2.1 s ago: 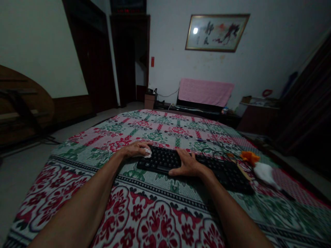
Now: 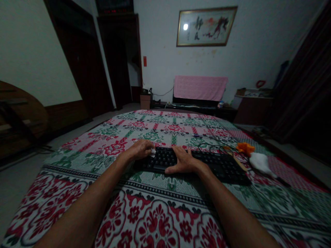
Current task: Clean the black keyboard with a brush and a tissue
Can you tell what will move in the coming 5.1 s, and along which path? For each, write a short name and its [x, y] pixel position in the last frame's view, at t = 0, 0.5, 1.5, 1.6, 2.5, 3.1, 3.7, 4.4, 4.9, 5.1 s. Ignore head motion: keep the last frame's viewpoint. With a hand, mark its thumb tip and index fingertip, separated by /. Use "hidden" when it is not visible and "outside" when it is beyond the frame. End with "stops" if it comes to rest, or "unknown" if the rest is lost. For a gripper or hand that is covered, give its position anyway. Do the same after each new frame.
small crumpled white tissue: [153, 152] [154, 153] [159, 154] [157, 152] [160, 149] [178, 146] [168, 150] [163, 152] [162, 156] [164, 150]
left hand: [151, 152]/[155, 152] [152, 153]/[155, 154] [154, 152]/[159, 152] [155, 151]/[158, 152] [165, 144]/[165, 144] [147, 144]/[149, 143] [149, 143]/[149, 146] [144, 147]/[148, 144] stops
right hand: [166, 174]/[170, 147] [166, 174]/[171, 147] [166, 174]/[170, 147] [166, 174]/[170, 147] [165, 145]/[164, 143] [175, 141]/[174, 139] [167, 151]/[164, 147] [164, 152]/[163, 157] [166, 156]/[162, 157] [167, 149]/[164, 148]

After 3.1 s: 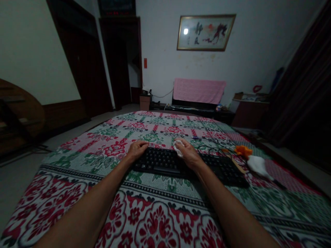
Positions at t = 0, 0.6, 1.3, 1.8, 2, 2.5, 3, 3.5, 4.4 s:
small crumpled white tissue: [178, 147] [168, 152] [163, 154] [162, 158] [164, 151] [163, 153] [163, 155] [161, 153] [163, 157]
left hand: [147, 146]/[149, 145] [149, 144]/[149, 148] [144, 148]/[148, 146] stops
right hand: [175, 142]/[174, 141] [167, 152]/[164, 149] [164, 154]/[163, 158] [167, 158]/[162, 159] [167, 151]/[164, 150] [164, 154]/[165, 159] [167, 154]/[164, 157] [163, 155]/[161, 159] [168, 158]/[163, 158]

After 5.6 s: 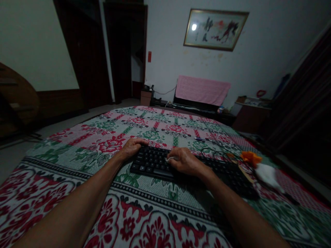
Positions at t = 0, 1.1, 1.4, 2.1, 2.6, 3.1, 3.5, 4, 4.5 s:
black keyboard: [189, 170] [189, 170] [191, 170] [188, 159] stops
small crumpled white tissue: [169, 160] [165, 162] [164, 163] [167, 159] [168, 159] [169, 154] [171, 152] [173, 154] [173, 158]
right hand: [172, 161]/[167, 162] [166, 166]/[162, 164] [168, 180]/[162, 164] [173, 170]/[166, 160] [171, 162]/[169, 164] [170, 155]/[168, 157] [171, 151]/[169, 152] [173, 154]/[170, 156] [172, 159]/[171, 161]

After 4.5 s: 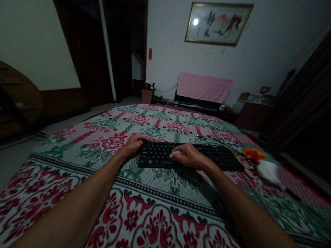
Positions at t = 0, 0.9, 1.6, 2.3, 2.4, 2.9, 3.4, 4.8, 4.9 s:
small crumpled white tissue: [174, 154] [170, 154] [165, 158] [162, 154] [160, 156] [159, 156] [159, 153] [154, 144] [149, 142]
left hand: [145, 144]/[150, 142] [143, 145]/[149, 142] [143, 144]/[150, 142] [143, 145]/[150, 142] [143, 145]/[150, 142] [143, 145]/[150, 142] [143, 144]/[150, 142] [160, 133]/[159, 136] [158, 133]/[155, 135]
right hand: [174, 156]/[173, 158] [169, 155]/[167, 155] [166, 159]/[164, 158] [163, 156]/[161, 155] [160, 157]/[160, 157] [160, 157]/[160, 158] [159, 154]/[158, 154] [165, 169]/[162, 142] [170, 174]/[166, 141]

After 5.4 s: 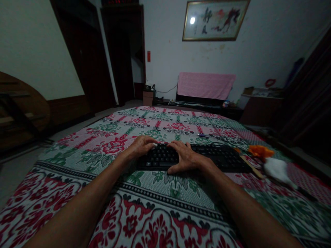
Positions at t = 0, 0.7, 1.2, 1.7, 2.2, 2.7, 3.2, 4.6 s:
small crumpled white tissue: [154, 145] [153, 147] [153, 149] hidden hidden hidden hidden [154, 154]
left hand: [154, 145]/[159, 144] [152, 147]/[155, 148] [149, 149]/[154, 151] [151, 150]/[153, 153] [150, 151]/[153, 152] [151, 152]/[152, 156] [146, 152]/[149, 153] [153, 154]/[153, 154]
right hand: [170, 175]/[166, 146] [164, 172]/[165, 147] [162, 170]/[160, 154] [158, 171]/[160, 155] [158, 170]/[161, 155] [159, 170]/[160, 155] [159, 170]/[160, 154] [162, 169]/[163, 161]

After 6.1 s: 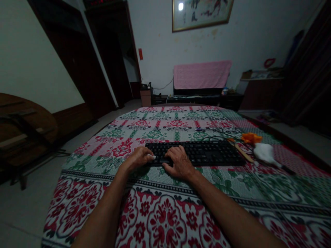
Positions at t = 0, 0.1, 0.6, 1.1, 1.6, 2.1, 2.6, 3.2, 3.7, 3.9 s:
small crumpled white tissue: [153, 157] [154, 155] [156, 153] [155, 153] [149, 157] [147, 153] [142, 149] [144, 152] [144, 151] hidden
left hand: [153, 157]/[153, 159] [153, 156]/[153, 156] [153, 153]/[154, 152] [154, 152]/[154, 152] [152, 156]/[151, 157] [150, 153]/[148, 155] [145, 149]/[143, 151] [147, 151]/[146, 153] [147, 151]/[146, 152] unknown

